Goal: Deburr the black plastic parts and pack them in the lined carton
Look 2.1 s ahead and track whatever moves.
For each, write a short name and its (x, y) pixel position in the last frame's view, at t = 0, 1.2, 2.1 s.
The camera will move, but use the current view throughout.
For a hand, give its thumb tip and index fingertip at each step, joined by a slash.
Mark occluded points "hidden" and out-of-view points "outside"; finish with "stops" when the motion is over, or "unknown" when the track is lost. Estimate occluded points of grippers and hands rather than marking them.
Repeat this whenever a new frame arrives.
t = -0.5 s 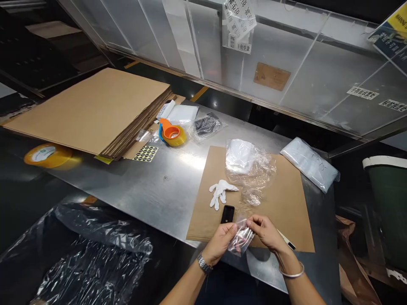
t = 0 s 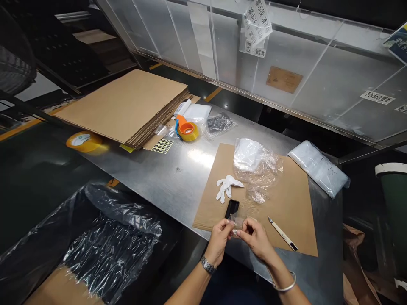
black plastic part: (231, 211) (227, 233) (229, 230)
small clear plastic bag: (235, 225) (215, 208) (224, 224)
left hand: (234, 221)/(235, 232) (215, 218)/(216, 215) (220, 240)/(226, 231)
right hand: (239, 230)/(244, 235) (234, 238)/(231, 232) (237, 235)/(237, 227)

